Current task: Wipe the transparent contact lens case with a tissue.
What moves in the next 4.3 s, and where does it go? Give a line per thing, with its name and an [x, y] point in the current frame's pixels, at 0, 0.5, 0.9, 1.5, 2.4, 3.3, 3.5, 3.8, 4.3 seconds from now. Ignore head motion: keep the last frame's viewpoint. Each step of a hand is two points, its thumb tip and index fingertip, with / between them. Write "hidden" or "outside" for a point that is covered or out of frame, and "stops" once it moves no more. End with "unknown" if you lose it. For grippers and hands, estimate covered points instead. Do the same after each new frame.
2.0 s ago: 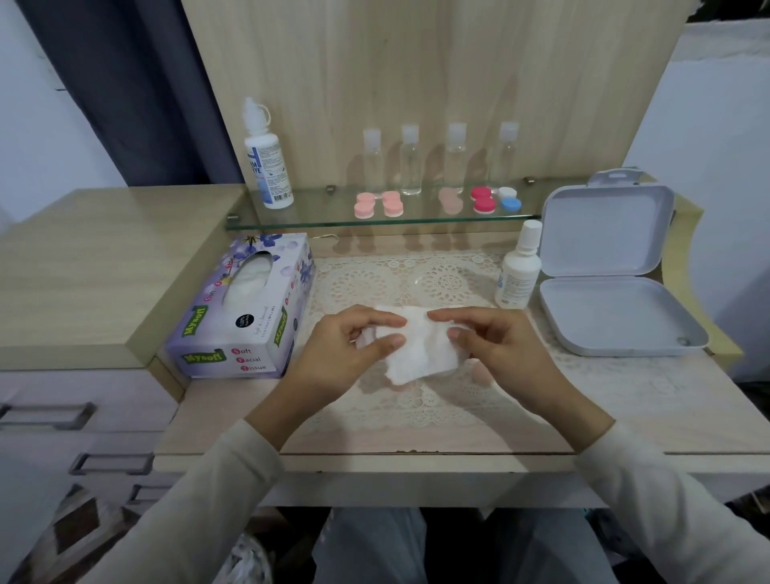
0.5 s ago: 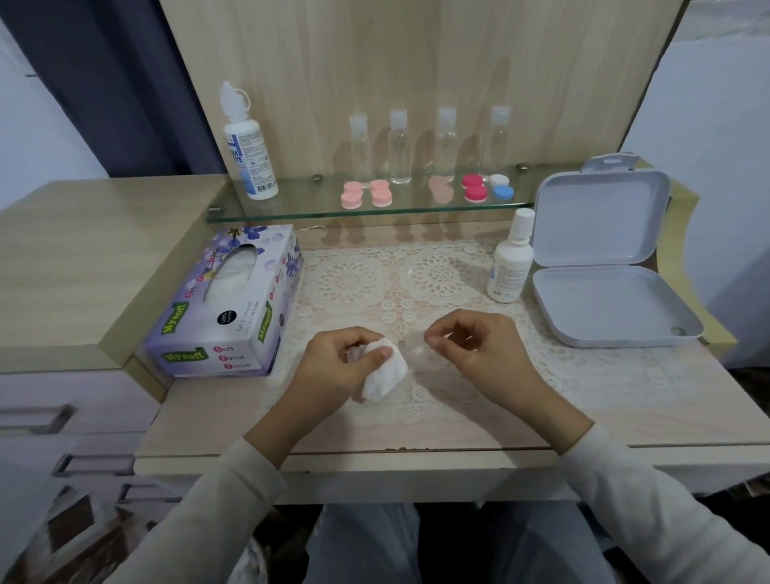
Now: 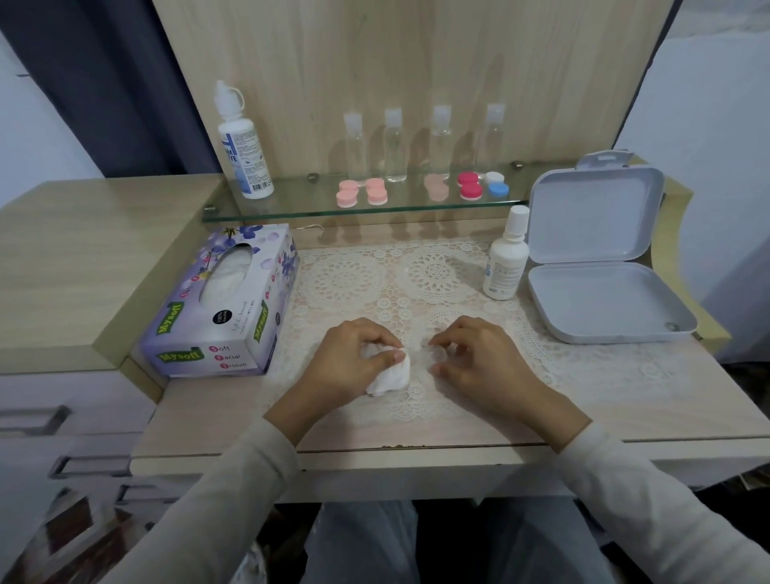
white tissue: [390, 372] [394, 366] [407, 361] [401, 363] [408, 365] [409, 368] [409, 369] [405, 369] [406, 350]
left hand: [400, 350]/[403, 351] [422, 364]/[415, 360] [395, 350]/[410, 344] [419, 363]/[406, 364] [406, 362]/[410, 361] [405, 366]/[410, 361] [403, 361]/[407, 367] [398, 363]/[404, 363] [398, 348]/[401, 339]
right hand: [431, 359]/[425, 340] [432, 369]/[429, 352] [430, 366]/[426, 351] [430, 370]/[426, 350] [434, 371]/[433, 355] [435, 365]/[430, 355] [433, 366]/[429, 353] [433, 371]/[430, 352] [436, 357]/[430, 329]

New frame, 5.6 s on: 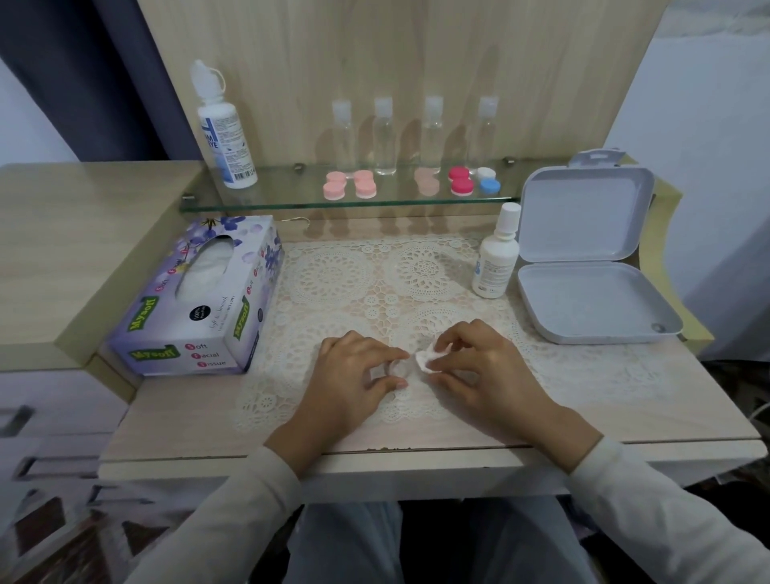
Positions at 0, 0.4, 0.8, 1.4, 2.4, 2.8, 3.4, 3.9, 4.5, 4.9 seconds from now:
white tissue: [428, 358] [430, 359] [430, 358] [430, 360] [444, 361] [425, 357] [408, 355] [403, 366] [398, 362] [404, 363]
transparent contact lens case: [409, 366] [409, 367] [408, 367] [409, 367] [401, 332] [415, 322] [423, 338] [425, 349] [420, 345] [421, 342]
left hand: [411, 376]/[411, 356] [410, 376]/[407, 357] [409, 377]/[408, 357] [410, 378]/[408, 358] [401, 326]/[396, 319] [412, 328]/[417, 312] [409, 346]/[406, 344] [403, 353]/[399, 343] [399, 348]/[413, 337] [404, 344]/[409, 334]
right hand: [428, 372]/[427, 368] [430, 374]/[426, 373] [430, 373]/[424, 369] [431, 374]/[428, 373] [435, 354]/[433, 349] [426, 344]/[420, 327] [433, 336]/[426, 327] [430, 351]/[433, 339] [425, 346]/[427, 340] [423, 343]/[424, 338]

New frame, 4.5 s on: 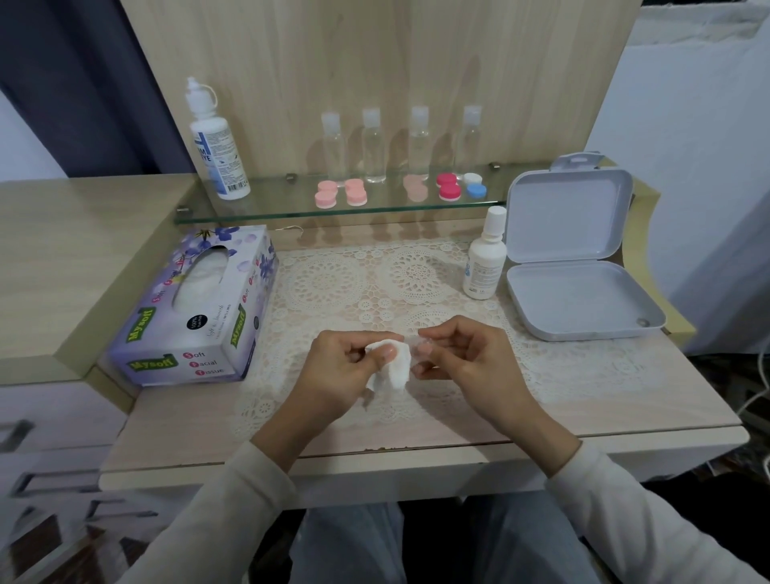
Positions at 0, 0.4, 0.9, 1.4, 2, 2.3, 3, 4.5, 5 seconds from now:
white tissue: [392, 364] [398, 364] [397, 368] [387, 376] [437, 365] [456, 354] [437, 354] [460, 332] [460, 336]
transparent contact lens case: [413, 346] [414, 343] [411, 344] [417, 339] [399, 332] [403, 335] [403, 343] stops
left hand: [393, 350]/[406, 339] [398, 346]/[402, 336] [402, 348]/[403, 339] [412, 357]/[411, 326] [389, 331]/[395, 314] [388, 332]/[398, 312] [403, 345]/[405, 327] [404, 345]/[404, 326] [404, 348]/[400, 320]
right hand: [418, 347]/[420, 341] [416, 344]/[417, 339] [412, 345]/[414, 341] [406, 347]/[415, 322] [432, 348]/[448, 349] [438, 339]/[451, 330] [409, 349]/[429, 343] [437, 324]/[435, 329] [455, 323]/[442, 321]

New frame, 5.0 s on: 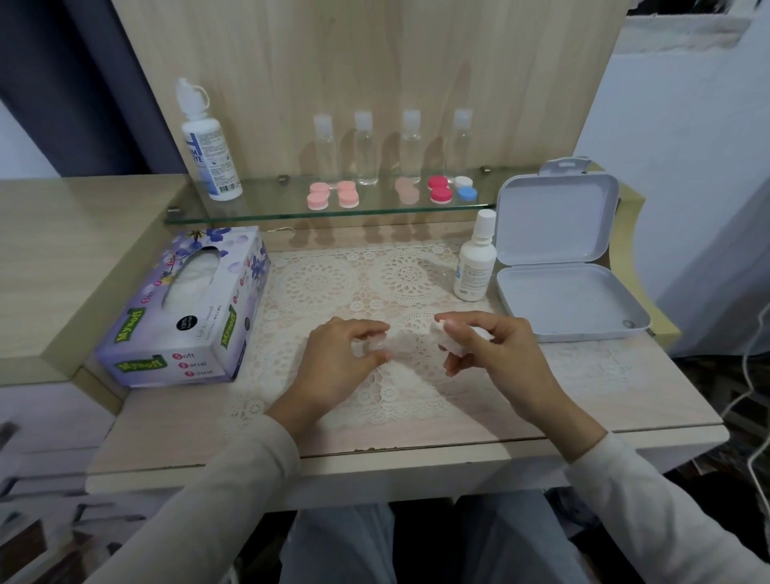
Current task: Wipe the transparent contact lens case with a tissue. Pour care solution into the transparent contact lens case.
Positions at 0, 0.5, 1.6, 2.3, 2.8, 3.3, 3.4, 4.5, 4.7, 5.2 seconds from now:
small white care solution bottle: [474, 270] [474, 270] [474, 270] [474, 270] [474, 270] [474, 270] [473, 271] [468, 345] [465, 332] [460, 329]
white bottle cap: [485, 224] [485, 224] [485, 224] [485, 224] [485, 224] [485, 224] [486, 224] [485, 296] [482, 281] [486, 281]
left hand: [394, 350]/[391, 321] [388, 353]/[387, 326] outside [88, 536]/[100, 515] [345, 384]/[341, 363] [407, 385]/[386, 327] [405, 382]/[385, 326] [398, 376]/[377, 326] [396, 374]/[379, 327] [486, 276]/[510, 268]
right hand: [444, 324]/[431, 322] [438, 343]/[439, 340] [144, 574]/[157, 575] [125, 570]/[112, 553] [409, 369]/[402, 356] [474, 277]/[501, 253] [462, 271]/[493, 238] [458, 352]/[476, 309] [456, 338]/[481, 298] [457, 339]/[484, 301]

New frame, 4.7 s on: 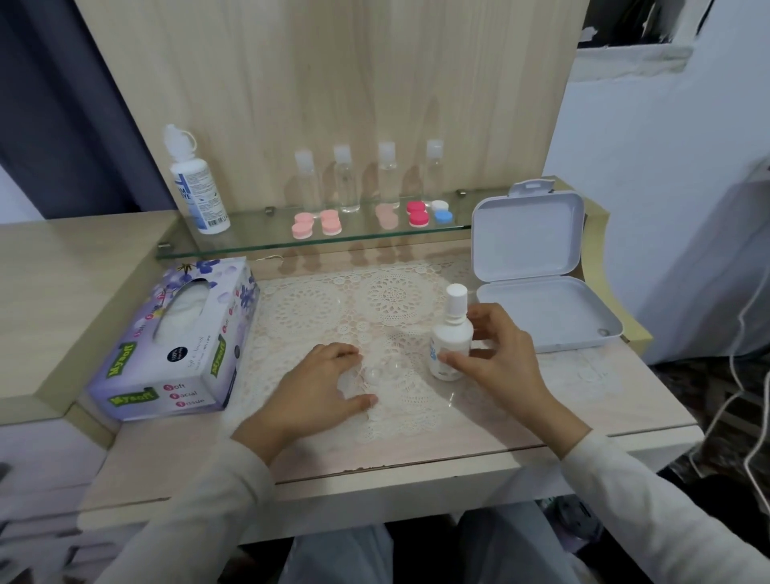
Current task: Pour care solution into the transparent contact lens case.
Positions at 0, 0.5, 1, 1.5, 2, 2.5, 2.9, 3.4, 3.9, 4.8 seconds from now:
small white care solution bottle: [450, 348] [446, 346] [443, 346] [443, 346] [446, 345] [440, 333] [429, 343] [416, 339] [416, 336] [439, 331]
white bottle cap: [456, 300] [457, 300] [454, 297] [450, 280] [329, 363] [300, 357] stops
left hand: [383, 393]/[366, 348] [460, 294]/[482, 286] [464, 294]/[470, 279] [468, 272]/[451, 275] [333, 362]/[337, 343] [384, 382]/[370, 356] [383, 384]/[376, 367] stops
right hand: [438, 355]/[458, 315] [438, 355]/[461, 318] [436, 354]/[460, 316] [435, 353]/[461, 316] [435, 359]/[449, 320] [426, 361]/[429, 319] [439, 356]/[412, 323] [430, 335]/[394, 321] [430, 333]/[396, 325] [459, 336]/[420, 319]

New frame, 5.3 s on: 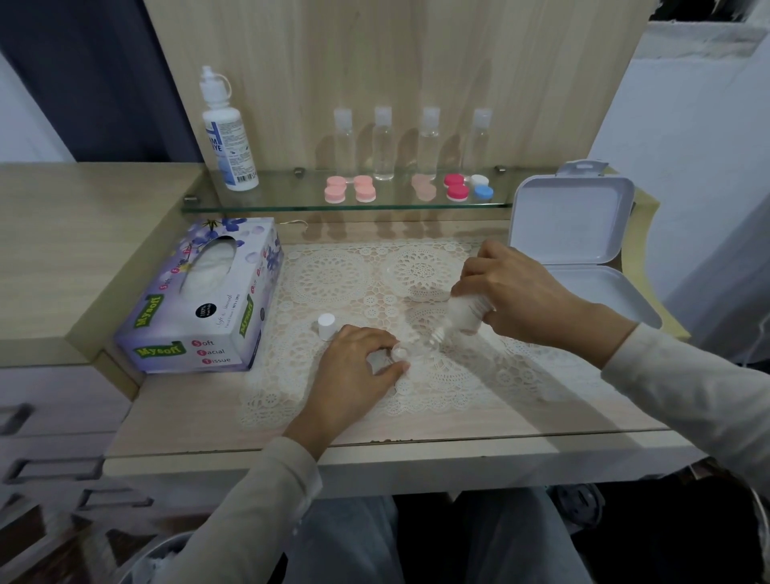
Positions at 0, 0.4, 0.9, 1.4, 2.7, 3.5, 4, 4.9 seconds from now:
small white care solution bottle: [467, 309] [490, 299] [480, 329] [478, 330] [480, 329] [480, 330] [484, 330] [489, 269]
white bottle cap: [327, 325] [327, 325] [327, 325] [329, 325] [498, 280] [497, 280] [496, 279] [502, 225]
left hand: [408, 361]/[398, 339] [409, 364]/[399, 342] [403, 359]/[400, 338] [330, 329]/[338, 305] [512, 283]/[505, 269] [510, 289]/[506, 265] [460, 284]/[470, 262] [344, 338]/[345, 327]
right hand: [495, 316]/[459, 298] [478, 325]/[481, 279] [466, 338]/[492, 294] [471, 342]/[492, 300] [472, 341]/[491, 300] [471, 341]/[494, 301] [475, 338]/[500, 295] [478, 273]/[506, 241]

